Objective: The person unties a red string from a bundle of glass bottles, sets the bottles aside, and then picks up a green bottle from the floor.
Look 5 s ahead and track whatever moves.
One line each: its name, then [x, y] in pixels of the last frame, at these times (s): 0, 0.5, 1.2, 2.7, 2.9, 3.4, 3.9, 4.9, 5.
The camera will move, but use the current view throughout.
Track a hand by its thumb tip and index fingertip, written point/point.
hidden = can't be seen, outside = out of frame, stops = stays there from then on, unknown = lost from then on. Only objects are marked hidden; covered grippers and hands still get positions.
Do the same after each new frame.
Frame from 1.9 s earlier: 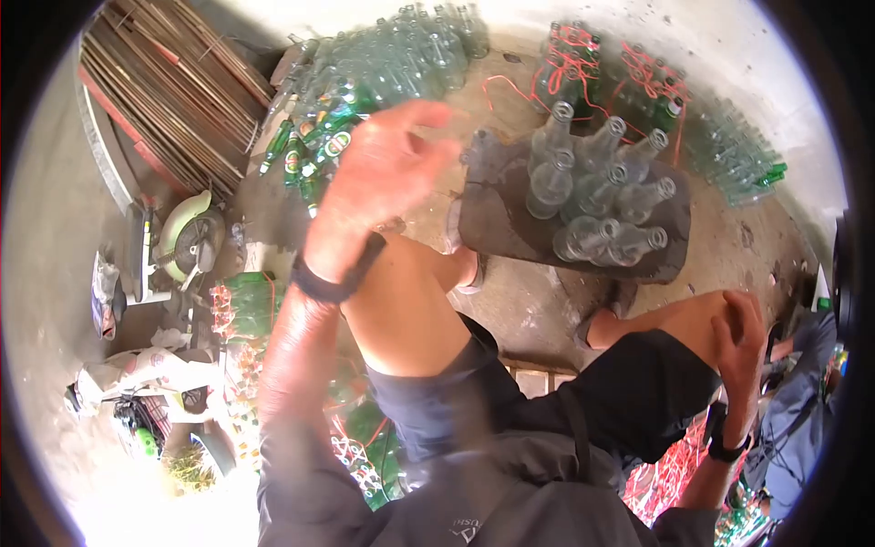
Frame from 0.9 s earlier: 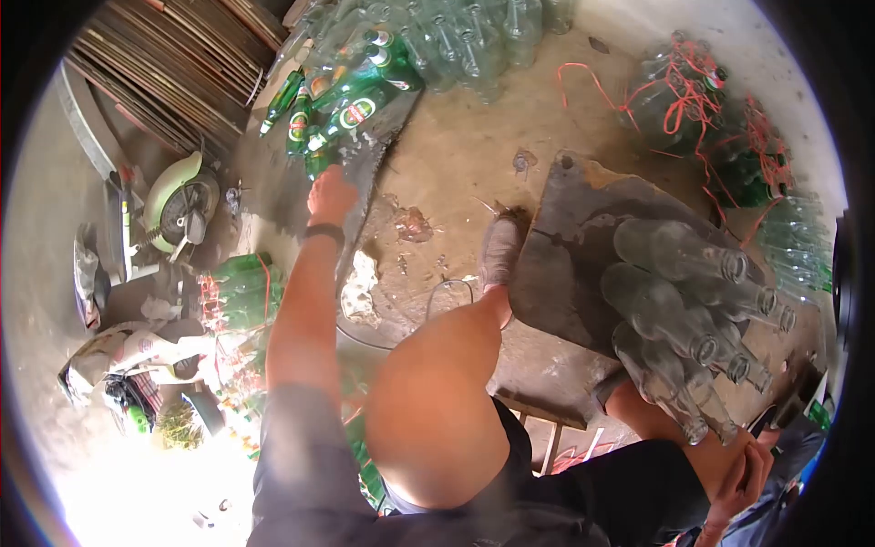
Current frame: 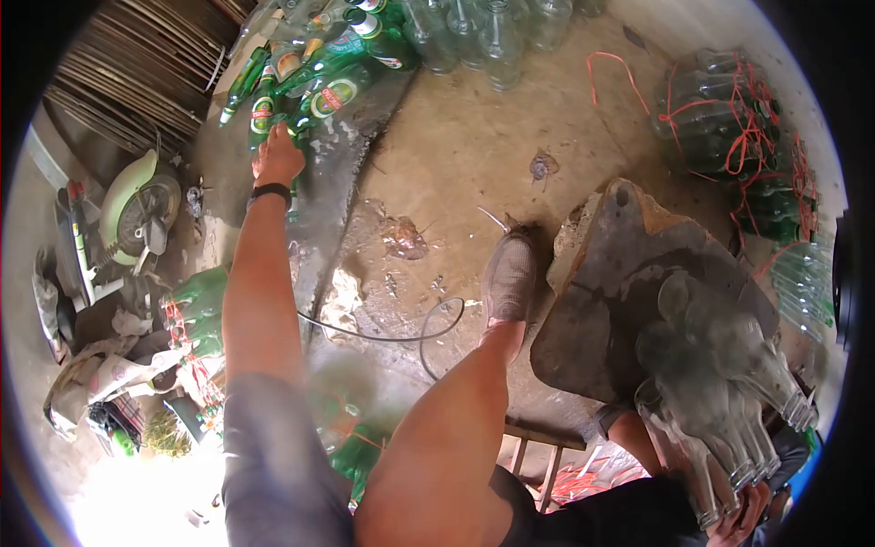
green glass beer bottle: [330, 100] [339, 108] [347, 129] [649, 475] [653, 472] [660, 466] [661, 467] [659, 458] [659, 458]
left hand: [293, 152]/[282, 124] [299, 157]/[289, 137] [330, 175]/[313, 170] [648, 500]/[632, 495] [662, 492]/[656, 484] [678, 486]/[679, 479] [676, 490]/[696, 479] [651, 525]/[652, 447] [665, 422]/[646, 356]
right hand: [746, 483]/[756, 468] [742, 499]/[755, 483] [736, 503]/[745, 494] [723, 529]/[731, 528] stops

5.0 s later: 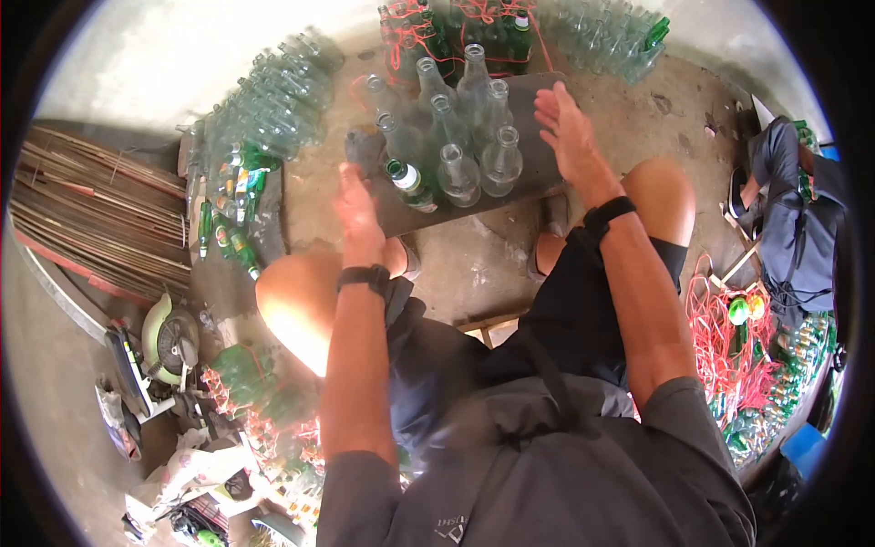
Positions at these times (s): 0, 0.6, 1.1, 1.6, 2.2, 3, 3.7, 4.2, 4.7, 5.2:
left hand: [344, 163]/[359, 165] [376, 144]/[391, 136] [386, 139]/[396, 133] [385, 138]/[392, 131] [389, 139]/[394, 129] [391, 142]/[396, 135] [240, 172]/[245, 160] [230, 285]/[234, 283] [265, 286]/[259, 294] [265, 278]/[264, 284]
right hand: [555, 83]/[538, 91] [517, 104]/[494, 105] [503, 120]/[498, 104] [516, 105]/[494, 105] [497, 128]/[496, 105] [501, 136]/[498, 106] [594, 67]/[577, 60] [646, 121]/[645, 110] [652, 110]/[652, 104] [636, 106]/[634, 106]

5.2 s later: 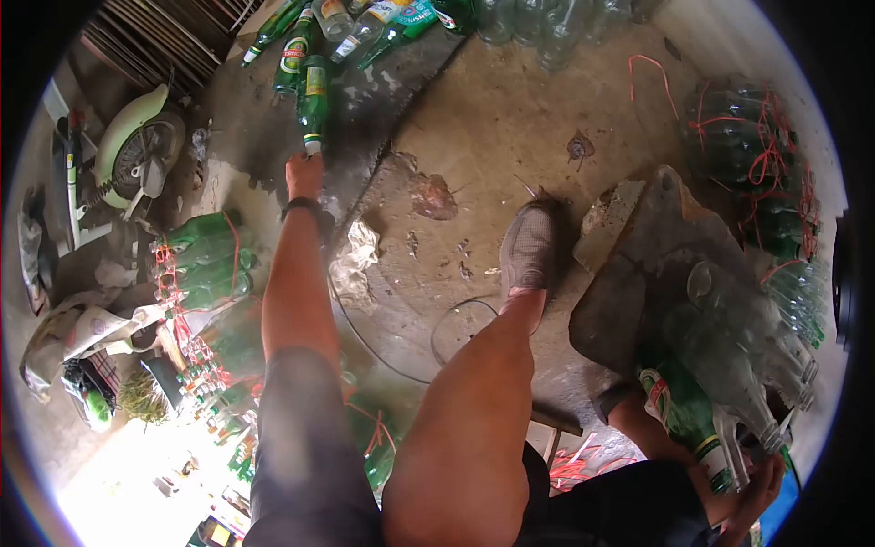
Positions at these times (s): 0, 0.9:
green glass beer bottle: [313, 100] [336, 182]
left hand: [316, 152]/[307, 155] [332, 234]/[317, 234]
right hand: [767, 461]/[767, 450] [757, 476]/[759, 466]

